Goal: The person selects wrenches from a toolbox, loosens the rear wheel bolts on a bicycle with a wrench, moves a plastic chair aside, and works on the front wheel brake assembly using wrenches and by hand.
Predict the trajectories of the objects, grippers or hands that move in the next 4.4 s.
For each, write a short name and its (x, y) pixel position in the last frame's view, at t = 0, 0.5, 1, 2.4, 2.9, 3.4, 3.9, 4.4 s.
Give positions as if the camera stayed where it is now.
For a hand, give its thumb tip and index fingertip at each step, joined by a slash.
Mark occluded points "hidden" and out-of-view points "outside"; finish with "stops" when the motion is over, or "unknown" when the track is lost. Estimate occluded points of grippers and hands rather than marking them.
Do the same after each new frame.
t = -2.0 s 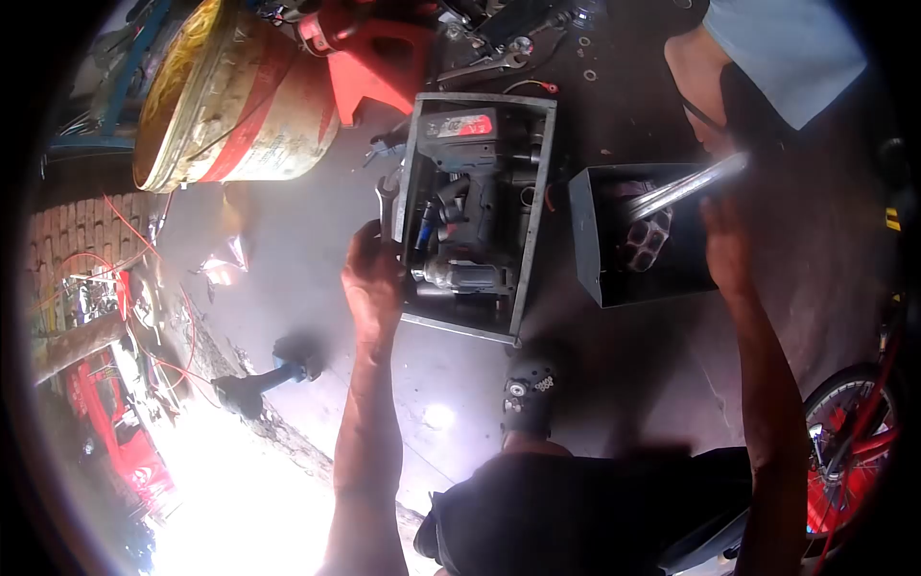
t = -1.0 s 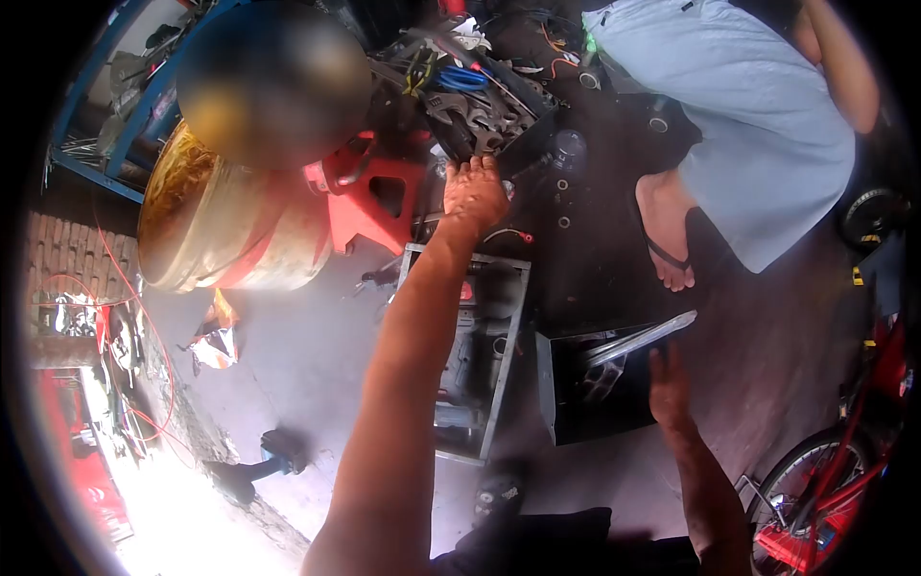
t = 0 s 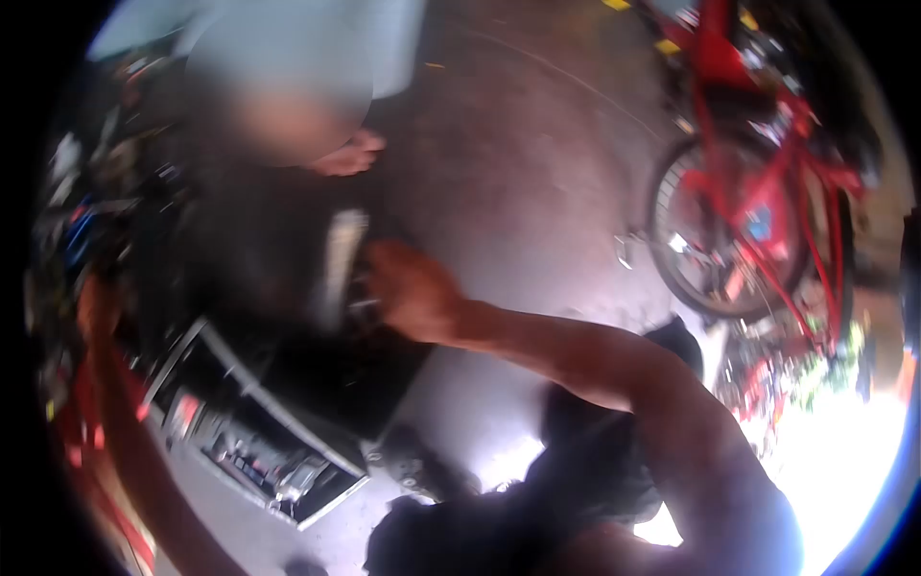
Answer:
large silver open-end wrench: hidden hidden hidden (756, 277) (656, 249) (637, 286) (714, 279) (725, 275)
black open box with silver bars sticking out: (353, 346) (362, 349) (362, 343) hidden (375, 347) stops
left hand: (112, 273)/(104, 258) (125, 255)/(121, 248) (76, 293)/(72, 283) (735, 318)/(739, 284) (652, 269)/(645, 276) (636, 298)/(632, 308) (701, 286)/(696, 292) (709, 280)/(705, 285)
right hand: (377, 280)/(382, 264) (393, 292)/(394, 276) (388, 269)/(396, 254) (776, 277)/(738, 289) (634, 272)/(635, 253) (615, 256)/(632, 231) stops

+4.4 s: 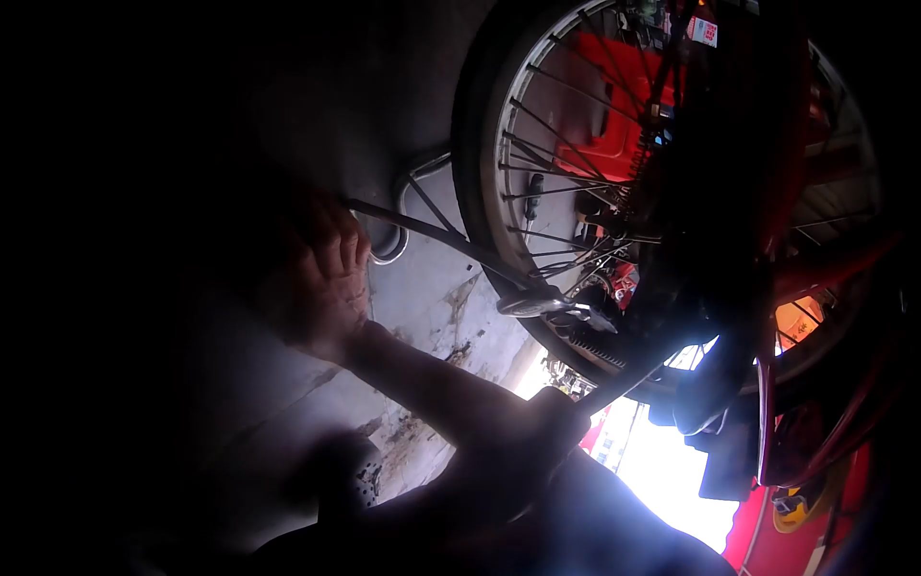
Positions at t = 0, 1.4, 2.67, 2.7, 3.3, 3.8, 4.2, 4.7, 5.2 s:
right hand: (257, 283)/(277, 203) (113, 452)/(102, 404) unknown

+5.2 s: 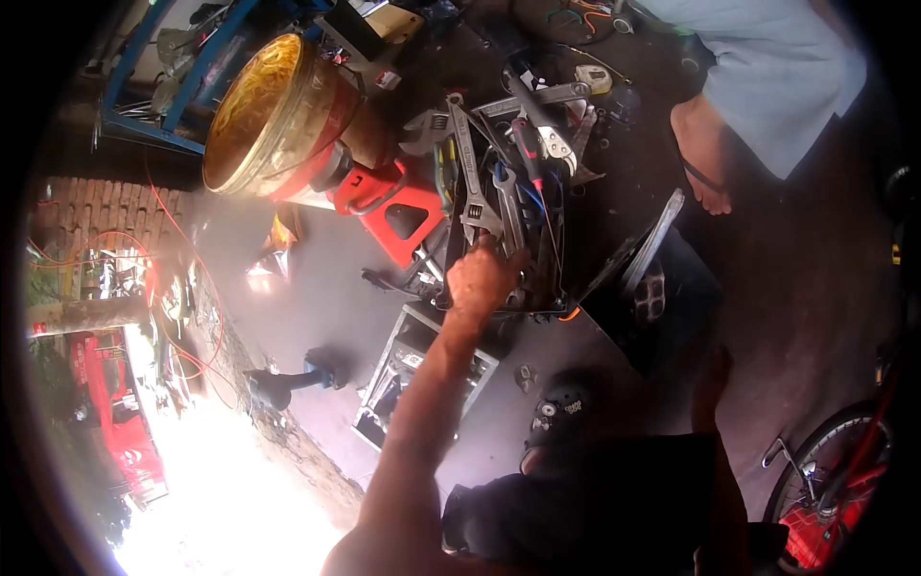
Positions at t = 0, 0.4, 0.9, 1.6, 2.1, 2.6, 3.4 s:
silver adjustable wrench: (469, 170) (469, 170) (469, 170) (469, 170) (469, 170) (461, 125) (462, 129)
silver combination wrench: (511, 213) (488, 230) (449, 259) (489, 204) (482, 176) stops
left hand: (521, 254)/(489, 243) (522, 246)/(510, 244) (457, 294)/(459, 287) (502, 288)/(478, 277) (500, 282)/(477, 277) (469, 150)/(462, 146) (492, 287)/(485, 285)
right hand: (711, 360)/(719, 348) (706, 348)/(711, 337) (714, 349)/(719, 339) (708, 352)/(713, 344) (709, 344)/(704, 340) (704, 344)/(699, 344) (713, 337)/(708, 336)

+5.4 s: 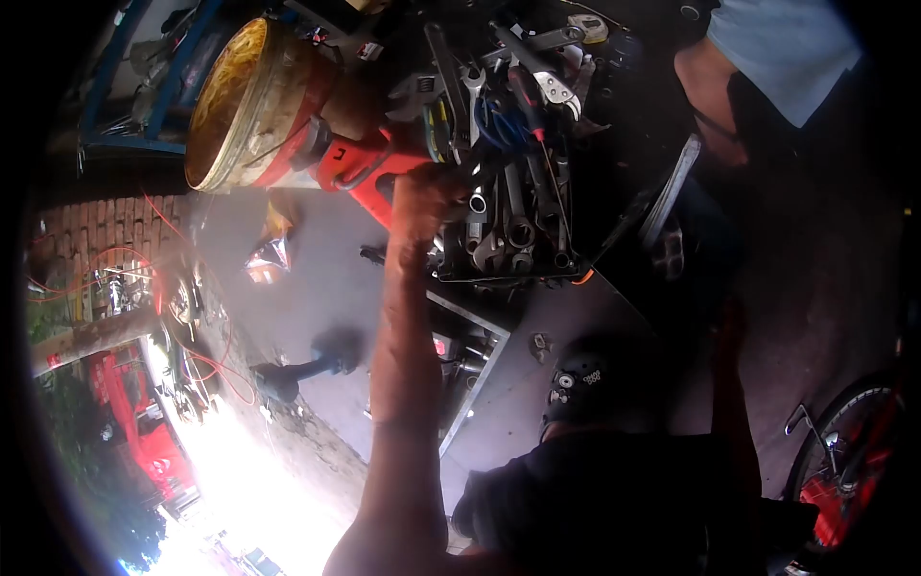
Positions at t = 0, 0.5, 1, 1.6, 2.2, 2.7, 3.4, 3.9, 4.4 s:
black open box with silver bars sticking out: (665, 253) (665, 253) (673, 253) (699, 240) stops
black toolbox full of hand tools: (504, 180) (504, 180) (504, 180) (508, 180) (549, 199) (565, 207) stops
silver adjustable wrench: (449, 86) (449, 86) (449, 86) (449, 86) (449, 86) (469, 126) (505, 105) (591, 203) (599, 252)
red and black screwdriver: (531, 109) (531, 109) (531, 109) (531, 109) (531, 109) (529, 102) (554, 89) (558, 96) (533, 104)
left hand: (462, 192)/(464, 193) (511, 217)/(477, 182) (547, 255)/(544, 248) (514, 286)/(507, 268) (527, 269)/(518, 256) (489, 125)/(486, 125) (526, 131)/(508, 120) (604, 219)/(583, 185) (611, 275)/(586, 204)
right hand: (730, 300)/(726, 295) (733, 301)/(728, 292) (723, 260)/(742, 250) (703, 229)/(715, 200) (582, 250)/(603, 204) (537, 187)/(567, 125) (557, 163)/(583, 121) (618, 228)/(625, 163) (595, 272)/(628, 186)

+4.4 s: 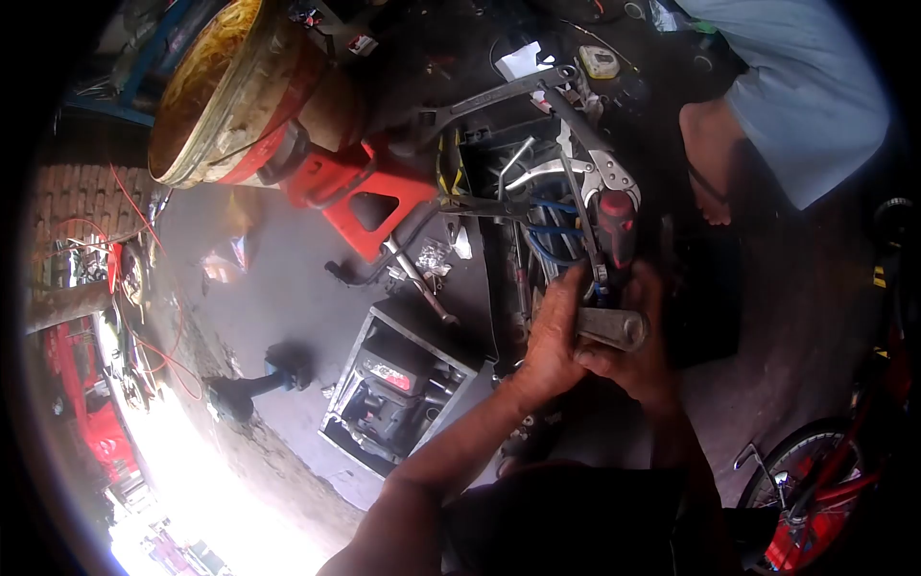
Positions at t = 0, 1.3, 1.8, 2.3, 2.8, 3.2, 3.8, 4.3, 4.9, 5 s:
silver adjustable wrench: (593, 324) (632, 357) (629, 373) hidden hidden hidden hidden (621, 398) (600, 398) (603, 394)
blue-handled scissors: (554, 238) (455, 272) stops
red and black screwdriver: (616, 230) (694, 340) (688, 358) (618, 370) (635, 364) (631, 355) (623, 403) (687, 403) (658, 423) (669, 411)
silver locking pliers: (602, 166) (602, 166) (602, 166) (602, 166) (602, 166) (602, 166) (614, 207) (644, 169) stops
bunch of silver wrenches: hidden hidden hidden hidden hidden hidden hidden (523, 320) (495, 352) (483, 356)
left hand: (594, 336)/(580, 264) (437, 310)/(425, 300) (539, 262)/(563, 230) (536, 246)/(568, 231) (530, 252)/(536, 242) (526, 250)/(546, 241) (523, 267)/(536, 266) (473, 343)/(467, 331) (477, 404)/(460, 391) (470, 411)/(455, 403)
right hand: (587, 345)/(629, 257) (622, 358)/(644, 326) (617, 371)/(643, 331) (594, 372)/(593, 341) (612, 387)/(649, 347) (610, 390)/(646, 351) (602, 398)/(624, 364) (618, 389)/(641, 350) (605, 395)/(625, 353) (609, 388)/(631, 349)

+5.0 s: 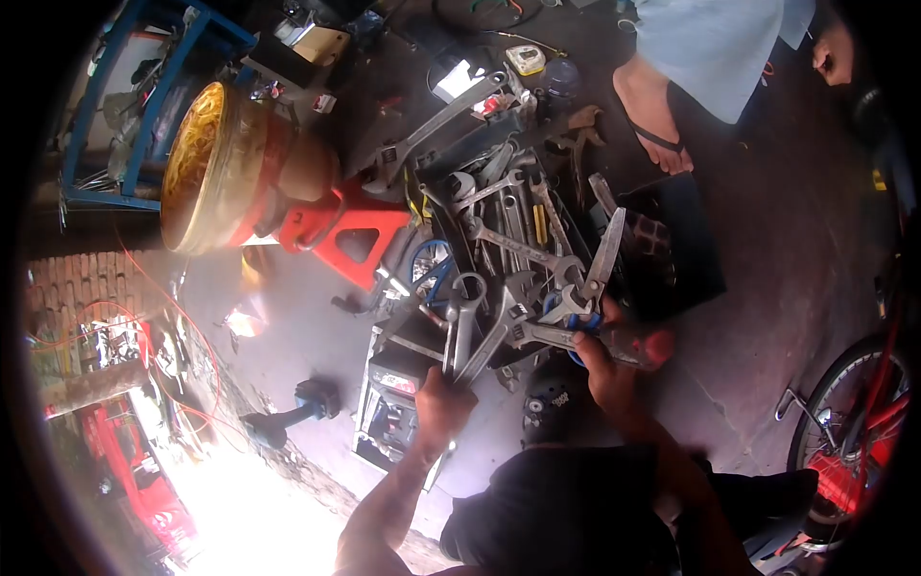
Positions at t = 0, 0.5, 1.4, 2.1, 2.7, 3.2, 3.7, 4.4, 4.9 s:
silver adjustable wrench: (561, 337) (574, 335) (573, 283) (586, 256) (557, 222) hidden hidden hidden hidden
red and black screwdriver: (640, 346) (641, 324) (575, 216) (581, 194) (505, 190) hidden hidden hidden hidden
bunch of silver wrenches: (469, 338) (448, 338) (504, 287) (519, 264) (505, 270) (595, 270) hidden hidden hidden
long steel combination wrench: hidden (491, 165) (491, 165) (495, 165) (426, 146) (552, 219) (790, 380) (814, 416) (823, 437)
left hand: (466, 391)/(451, 385) (466, 398)/(459, 392) (548, 334)/(524, 309) (511, 159)/(505, 155) (443, 145)/(437, 143) (418, 256)/(422, 238) (765, 391)/(759, 388) (797, 429)/(794, 433) (798, 449)/(801, 447)
right hand: (578, 337)/(591, 296) (574, 329)/(582, 297) (530, 288)/(545, 260) (531, 261)/(547, 241) (519, 245)/(543, 222) (650, 200)/(622, 203) (828, 368)/(810, 370) (866, 410)/(872, 403) (867, 414)/(871, 407)

